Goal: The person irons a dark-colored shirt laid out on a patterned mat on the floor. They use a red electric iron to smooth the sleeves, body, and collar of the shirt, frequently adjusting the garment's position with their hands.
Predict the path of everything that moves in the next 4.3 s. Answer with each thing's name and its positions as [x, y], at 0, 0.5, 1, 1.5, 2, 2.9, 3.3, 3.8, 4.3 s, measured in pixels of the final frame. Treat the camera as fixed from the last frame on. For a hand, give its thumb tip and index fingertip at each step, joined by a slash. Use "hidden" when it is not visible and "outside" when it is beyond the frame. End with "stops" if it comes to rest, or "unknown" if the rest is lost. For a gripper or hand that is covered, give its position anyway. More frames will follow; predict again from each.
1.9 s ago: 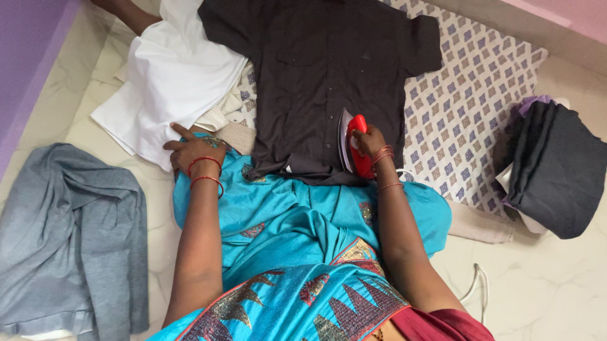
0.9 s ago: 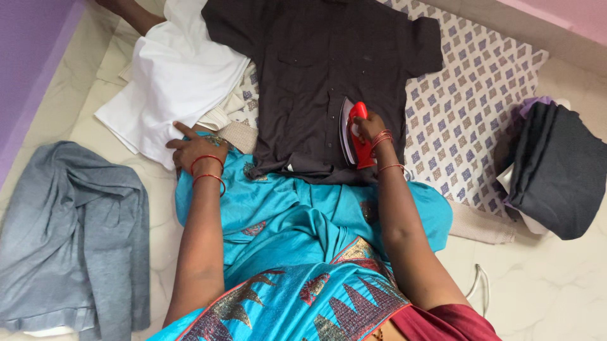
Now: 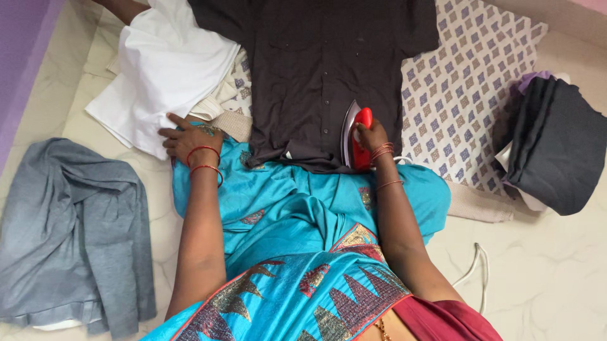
red electric iron: [357, 137] [359, 126] [313, 122] [309, 120] [299, 115] [267, 128] [271, 122] [323, 123] [355, 128]
left hand: [219, 132]/[165, 114] [254, 131]/[246, 123] [262, 137]/[253, 137] [258, 135]/[237, 128] [267, 147]/[245, 130] [238, 121]/[225, 111] [242, 124]/[237, 116] [253, 139]/[244, 112] [253, 144]/[247, 115]
right hand: [357, 124]/[362, 126] [357, 113]/[363, 113] [308, 105]/[316, 108] [302, 105]/[307, 106] [294, 100]/[301, 102] [266, 132]/[270, 121] [270, 121]/[279, 115] [327, 110]/[330, 112] [359, 106]/[359, 113]

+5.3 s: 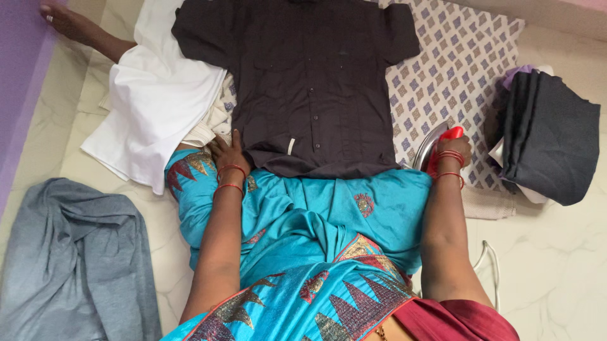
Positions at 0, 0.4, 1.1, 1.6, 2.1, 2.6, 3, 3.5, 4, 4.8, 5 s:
red electric iron: [439, 152] [442, 150] [442, 150] [435, 146] [439, 146] [358, 106] [336, 125] [334, 131] [332, 133] [359, 130] [362, 129]
dark short-sleeved button shirt: [310, 84] [311, 86] [312, 100] [305, 109] stops
left hand: [241, 158]/[233, 129] [242, 144]/[232, 144] [220, 153]/[214, 160] [228, 148]/[214, 143] [290, 176]/[291, 162] [301, 173]/[302, 158] [301, 170]/[299, 153] [299, 171]/[297, 156] stops
right hand: [442, 137]/[464, 136] [377, 133]/[398, 123] [424, 140]/[419, 129] [438, 138]/[449, 138] [445, 141]/[459, 141] [368, 108]/[377, 90] [331, 122]/[336, 120] [333, 117]/[335, 127] [330, 121]/[334, 125] [362, 111]/[362, 119] [364, 113]/[365, 118]

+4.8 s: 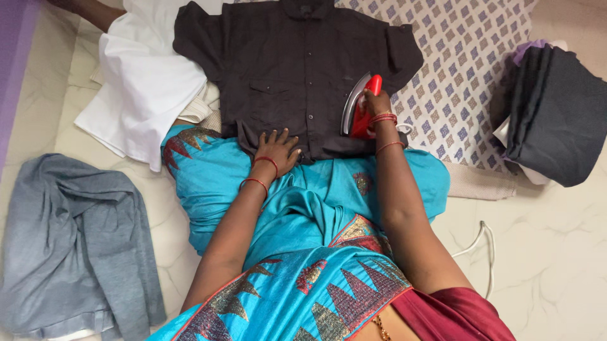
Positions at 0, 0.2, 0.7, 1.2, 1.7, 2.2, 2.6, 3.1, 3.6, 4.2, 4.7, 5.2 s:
red electric iron: [361, 108] [364, 107] [370, 106] [369, 112] [370, 101] [367, 85] [358, 77] [364, 79] [369, 92] [345, 82] [329, 74] [328, 64]
left hand: [298, 152]/[296, 137] [298, 152]/[296, 137] [298, 151]/[295, 136] [272, 136]/[267, 124] [208, 140]/[157, 121] [210, 137]/[152, 115] [210, 134]/[151, 114] [209, 133]/[151, 112] [208, 131]/[151, 112] [207, 130]/[151, 112] stops
right hand: [365, 88]/[364, 96] [367, 90]/[367, 96] [372, 90]/[370, 98] [372, 95]/[373, 100] [370, 85]/[376, 83] [368, 62]/[380, 64] [358, 57]/[370, 55] [364, 59]/[378, 57] [371, 71]/[386, 72] [349, 65]/[349, 71] [332, 50]/[342, 52] [329, 36]/[341, 39]

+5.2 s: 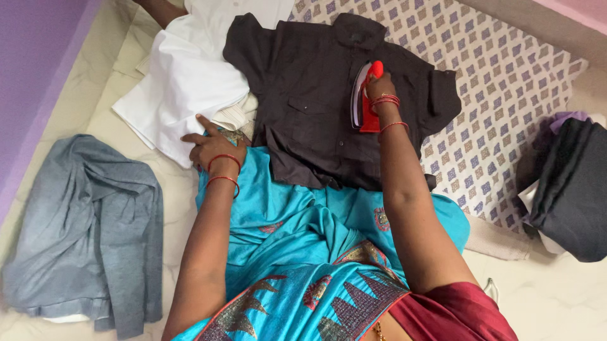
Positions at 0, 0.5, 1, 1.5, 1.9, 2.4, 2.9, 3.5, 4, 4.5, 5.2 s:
red electric iron: [366, 98] [360, 127] [328, 117] [326, 99] [324, 92] [308, 93] [295, 108] [283, 139] [316, 137] [562, 170] [496, 151]
right hand: [372, 73]/[383, 77] [365, 110]/[376, 113] [328, 97]/[336, 99] [328, 76]/[340, 79] [324, 67]/[332, 73] [304, 72]/[315, 71] [287, 90]/[299, 87] [280, 132]/[293, 124] [319, 130]/[325, 124] [530, 174]/[558, 180] [475, 152]/[498, 152]

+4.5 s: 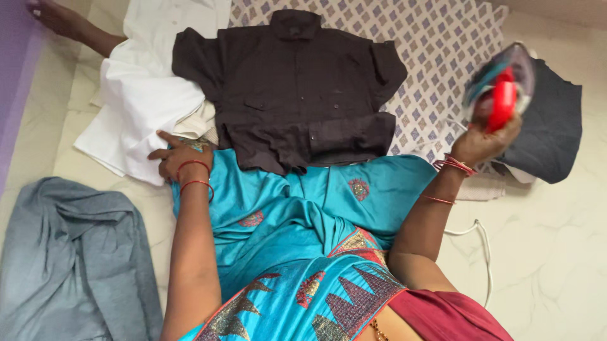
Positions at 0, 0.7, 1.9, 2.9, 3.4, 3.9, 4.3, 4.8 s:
red electric iron: [499, 90] [454, 94] [427, 98] stops
dark short-sleeved button shirt: [301, 98] [301, 98] [301, 98] [289, 94] [293, 126] outside [302, 37] [298, 57]
left hand: [209, 145]/[152, 132] [210, 144]/[157, 130] [208, 138]/[177, 126] [234, 156]/[212, 146] [208, 178]/[219, 170] unknown
right hand: [482, 107]/[507, 106] [436, 104]/[456, 98] [392, 131]/[400, 126] [371, 124]/[369, 124] [401, 145]/[393, 144] outside [400, 80]/[402, 88] [380, 117]/[386, 109]

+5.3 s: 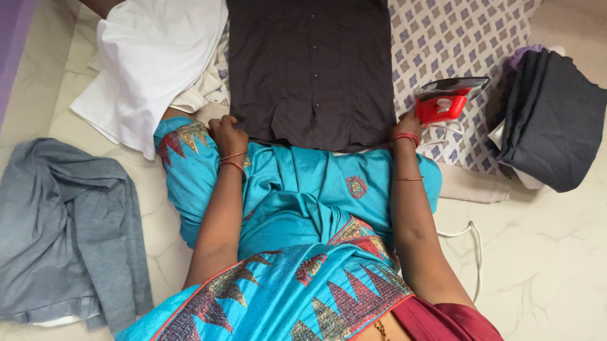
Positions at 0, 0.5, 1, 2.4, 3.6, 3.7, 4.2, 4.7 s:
left hand: [237, 129]/[234, 121] [258, 136]/[253, 119] [249, 131]/[248, 125] [250, 124]/[251, 119] [310, 158]/[316, 148] [310, 158]/[316, 147] [310, 159]/[314, 150] [308, 160]/[309, 147]
right hand: [399, 122]/[402, 116] [312, 147]/[312, 131] [318, 139]/[317, 133] [335, 144]/[331, 142] [342, 131]/[344, 131] [333, 141]/[334, 137] [383, 131]/[381, 129] [439, 106]/[461, 106]

